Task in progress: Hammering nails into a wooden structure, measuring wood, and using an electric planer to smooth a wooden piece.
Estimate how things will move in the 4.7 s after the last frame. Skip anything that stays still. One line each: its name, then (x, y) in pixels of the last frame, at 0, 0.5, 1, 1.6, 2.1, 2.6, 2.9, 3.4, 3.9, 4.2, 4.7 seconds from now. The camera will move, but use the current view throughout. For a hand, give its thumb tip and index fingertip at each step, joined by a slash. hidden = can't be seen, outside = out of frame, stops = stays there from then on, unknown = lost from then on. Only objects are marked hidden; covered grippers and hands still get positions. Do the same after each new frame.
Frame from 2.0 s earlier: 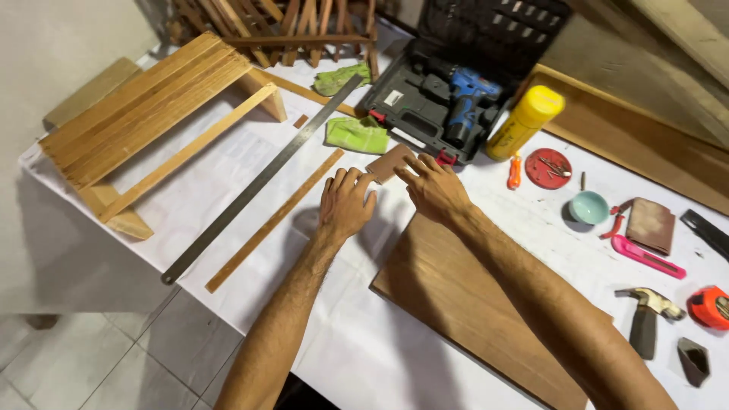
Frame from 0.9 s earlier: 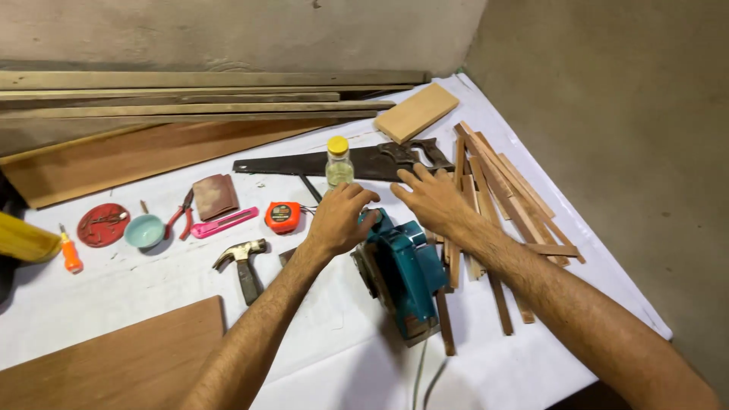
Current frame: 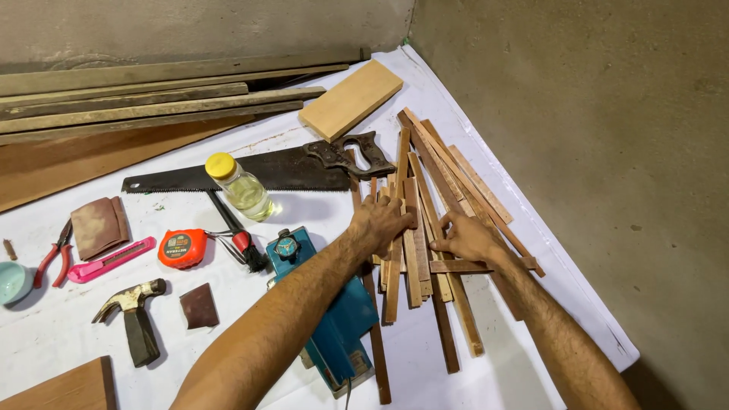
light wooden strip: (445, 253) (447, 231) (445, 231) (439, 220) (419, 202) (329, 219) (230, 247) (17, 388) outside outside outside
left hand: (383, 260)/(410, 222) (411, 263)/(413, 217) (400, 254)/(414, 219) (413, 251)/(413, 213) (399, 229)/(402, 196) (304, 242)/(306, 210) (197, 261)/(186, 235) outside outside outside outside
right hand: (432, 247)/(441, 231) (439, 218)/(445, 203) (443, 218)/(445, 209) (441, 207)/(444, 203) (419, 186)/(420, 181) (326, 200)/(327, 194) (220, 230)/(224, 220) outside/(4, 355) outside outside outside

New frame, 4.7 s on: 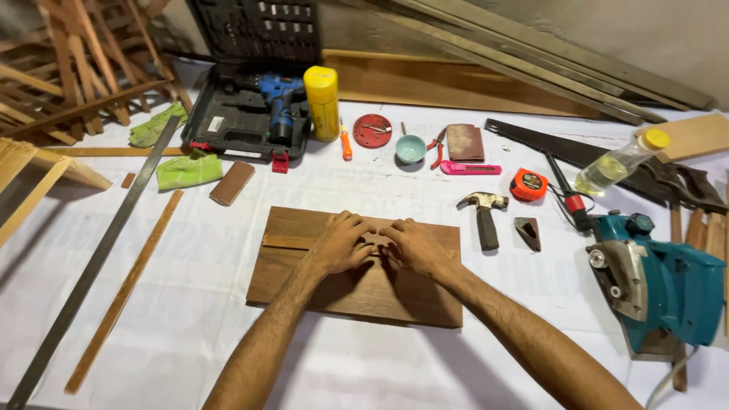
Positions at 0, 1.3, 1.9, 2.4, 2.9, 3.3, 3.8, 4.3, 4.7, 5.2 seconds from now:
teal electric planer: (652, 285) (630, 281) (623, 294) (527, 285) (468, 263) (428, 254) (380, 243) (331, 237) (305, 233) (301, 232)
left hand: (374, 251)/(372, 233) (647, 270)/(663, 238) (493, 237)/(498, 225) (414, 262)/(412, 255) (385, 253)/(380, 246) (352, 240)/(351, 237) (279, 232)/(249, 218) (249, 224)/(259, 220) (236, 218)/(241, 211) (221, 216)/(222, 211)
right hand: (386, 249)/(382, 234) (649, 259)/(645, 270) (657, 294)/(669, 307) (557, 301)/(564, 298) (499, 273)/(504, 270) (443, 257)/(450, 253) (385, 243)/(396, 241) (322, 234)/(333, 232) (287, 232)/(303, 233) (274, 231)/(297, 231)

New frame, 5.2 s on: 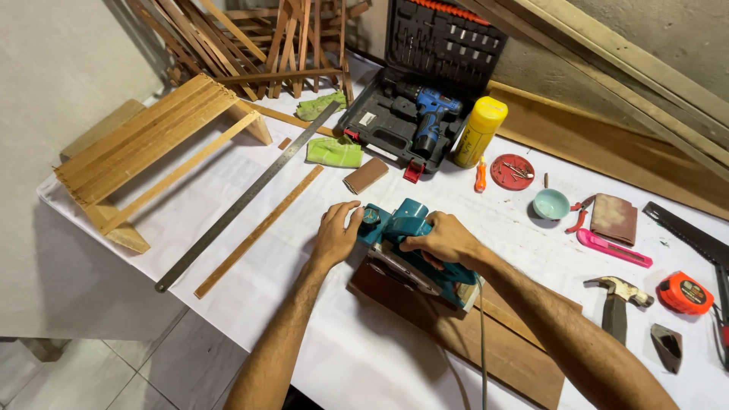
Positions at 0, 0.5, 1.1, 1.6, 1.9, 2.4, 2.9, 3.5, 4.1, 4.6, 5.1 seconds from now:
light wooden strip: (461, 282) (461, 282) (461, 282) (463, 293) (463, 292) (456, 286) (461, 281) (466, 284) (463, 292) (463, 296) (465, 302)
teal electric planer: (417, 253) (590, 346) outside outside (614, 384) (530, 322) (469, 277) (415, 249) (470, 275) outside outside
left hand: (359, 212)/(357, 206) (550, 295)/(540, 282) (682, 385)/(658, 374) (523, 314)/(504, 308) (502, 294)/(491, 296) (426, 248)/(418, 242) (377, 220)/(376, 211) (358, 201)/(363, 205) (402, 237)/(396, 239) (501, 321)/(506, 308) (516, 339)/(518, 332)
right hand: (404, 246)/(423, 254) (577, 344)/(585, 332) outside outside (629, 390)/(634, 390) (541, 327)/(548, 328) (477, 279)/(486, 282) (410, 249)/(424, 257) (463, 274)/(477, 276) outside outside

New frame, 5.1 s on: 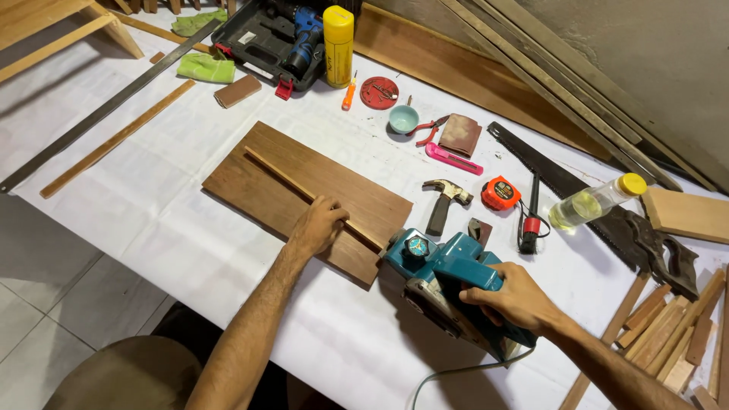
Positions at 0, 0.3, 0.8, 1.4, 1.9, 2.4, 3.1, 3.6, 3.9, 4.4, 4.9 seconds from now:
light wooden strip: (317, 203) (315, 199) (302, 185) (296, 176) (290, 172) (288, 168) (288, 167) (308, 190) (306, 193) (310, 199) (292, 184)
teal electric planer: (456, 288) (437, 274) (389, 236) (341, 201) (292, 167) (269, 150) (350, 197) (422, 252) (431, 278) (415, 276) (363, 231)
left hand: (344, 224)/(346, 218) (345, 225)/(347, 218) (320, 205)/(323, 195) (264, 160)/(250, 140) (231, 138)/(238, 123) (222, 128)/(230, 122) (297, 184)/(303, 160) (320, 205)/(315, 197) (331, 216)/(327, 212) (334, 219)/(329, 217) (311, 194)/(316, 194)
right hand: (465, 296)/(480, 305) (445, 280)/(459, 289) (399, 242)/(406, 246) (348, 206)/(360, 210) (293, 165)/(306, 169) (269, 146)/(278, 154) (346, 196)/(363, 207) (428, 252)/(444, 266) (441, 284)/(457, 296) (423, 282)/(439, 292) (370, 235)/(381, 242)

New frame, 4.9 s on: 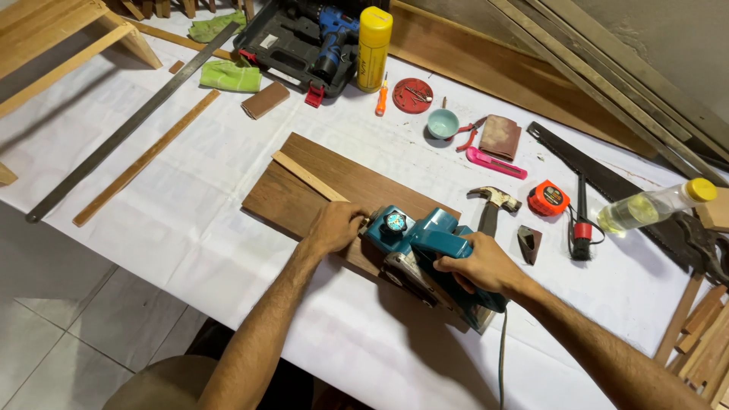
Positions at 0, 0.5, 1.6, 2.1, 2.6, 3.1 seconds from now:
light wooden strip: (350, 212) (346, 201) (335, 192) (334, 196) (340, 203) (349, 213)
teal electric planer: (431, 262) (371, 216) (287, 147) (323, 169) (443, 239) (533, 300)
left hand: (361, 217)/(364, 215) (284, 162)/(268, 140) (253, 120)/(258, 124) (266, 150)/(272, 142) (351, 209)/(358, 191) (375, 229)/(376, 223)
right hand: (440, 266)/(451, 273) (375, 219)/(387, 218) (279, 140)/(292, 151) (316, 165)/(332, 172) (446, 236)/(463, 249) (542, 300)/(560, 309)

